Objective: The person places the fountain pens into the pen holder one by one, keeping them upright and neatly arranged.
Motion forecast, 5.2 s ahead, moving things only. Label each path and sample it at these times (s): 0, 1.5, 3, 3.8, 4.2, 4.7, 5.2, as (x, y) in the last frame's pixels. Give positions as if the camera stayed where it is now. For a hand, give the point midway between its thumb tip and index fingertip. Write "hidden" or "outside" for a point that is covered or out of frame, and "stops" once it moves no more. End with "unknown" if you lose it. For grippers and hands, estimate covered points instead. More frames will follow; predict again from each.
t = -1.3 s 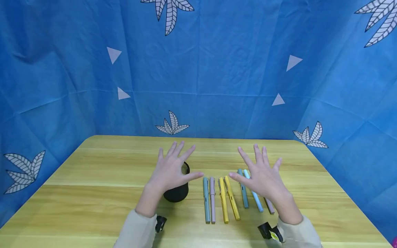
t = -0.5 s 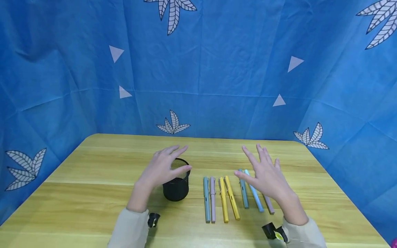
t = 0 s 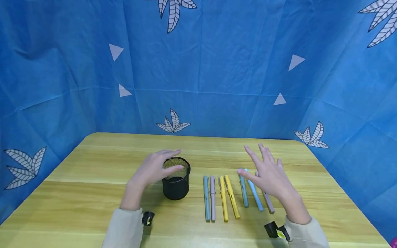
left hand: (184, 159) (173, 164) stops
right hand: (243, 157) (253, 159) (261, 169) (262, 174) (261, 176) stops

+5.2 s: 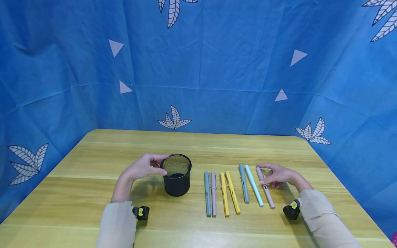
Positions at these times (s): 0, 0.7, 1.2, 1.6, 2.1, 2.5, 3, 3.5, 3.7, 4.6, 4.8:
lavender fountain pen: (265, 187) (266, 188) (267, 187) (269, 185) (268, 179) (265, 174) (259, 170) (250, 166) (246, 163) (230, 157) (228, 155)
right hand: (259, 173) (259, 174) (262, 173) (265, 170) (266, 164) (266, 158) (261, 155) (257, 151) (254, 149) (241, 144) (238, 142)

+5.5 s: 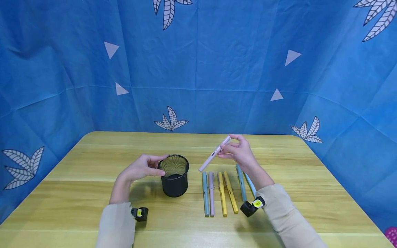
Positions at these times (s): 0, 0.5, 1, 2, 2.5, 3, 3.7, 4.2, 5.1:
lavender fountain pen: (215, 154) (207, 153) (200, 153) (189, 158) (184, 164) (180, 167) (178, 173) (177, 172) (175, 171)
right hand: (226, 140) (220, 139) (213, 138) (197, 142) (191, 146) (186, 149) (182, 155) (183, 152) (188, 154)

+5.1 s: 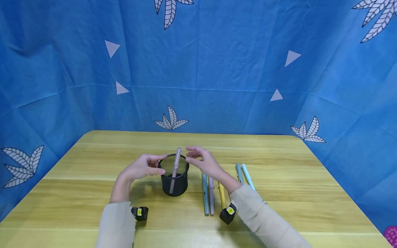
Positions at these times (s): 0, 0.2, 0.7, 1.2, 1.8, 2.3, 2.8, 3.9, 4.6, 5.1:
right hand: (188, 153) (191, 153) (197, 153) (205, 153) (213, 155) (218, 157) (225, 159) (241, 162) (247, 162) (246, 164)

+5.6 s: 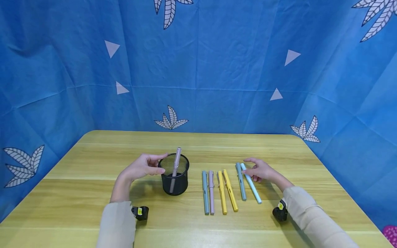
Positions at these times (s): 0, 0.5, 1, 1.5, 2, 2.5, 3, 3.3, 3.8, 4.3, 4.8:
light blue fountain pen: (251, 183) (252, 182) (252, 183) (254, 183) (255, 184) (255, 178) (252, 175) (249, 174) (244, 171) (240, 171) (234, 168)
right hand: (244, 165) (244, 165) (244, 166) (245, 167) (246, 168) (248, 163) (250, 158) (249, 156) (245, 154) (240, 154) (235, 153)

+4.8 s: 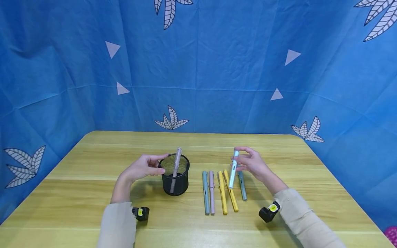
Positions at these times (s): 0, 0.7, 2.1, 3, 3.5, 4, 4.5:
light blue fountain pen: (234, 169) (227, 165) (213, 158) (202, 153) (199, 152) (196, 151) (191, 153)
right hand: (236, 153) (230, 150) (221, 144) (211, 141) (210, 139) (206, 138) (201, 139)

